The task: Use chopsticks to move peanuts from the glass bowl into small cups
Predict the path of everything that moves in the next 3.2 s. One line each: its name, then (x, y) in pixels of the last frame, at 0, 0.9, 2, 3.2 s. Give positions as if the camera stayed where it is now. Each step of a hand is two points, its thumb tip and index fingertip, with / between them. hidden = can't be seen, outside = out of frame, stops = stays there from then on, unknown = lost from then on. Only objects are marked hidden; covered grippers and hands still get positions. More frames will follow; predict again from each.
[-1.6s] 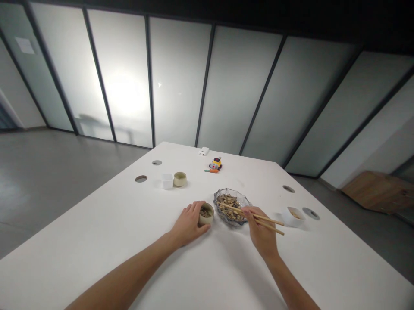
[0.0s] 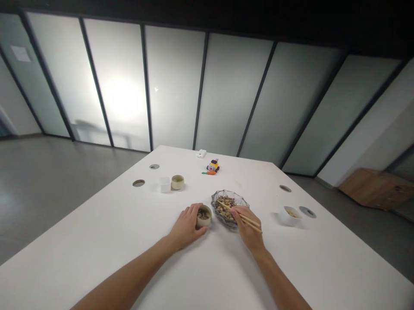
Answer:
pair of wooden chopsticks: (241, 217) (251, 222) stops
right hand: (234, 211)/(230, 212) (243, 215)/(238, 215) (244, 217)/(238, 216) (241, 218)/(237, 217)

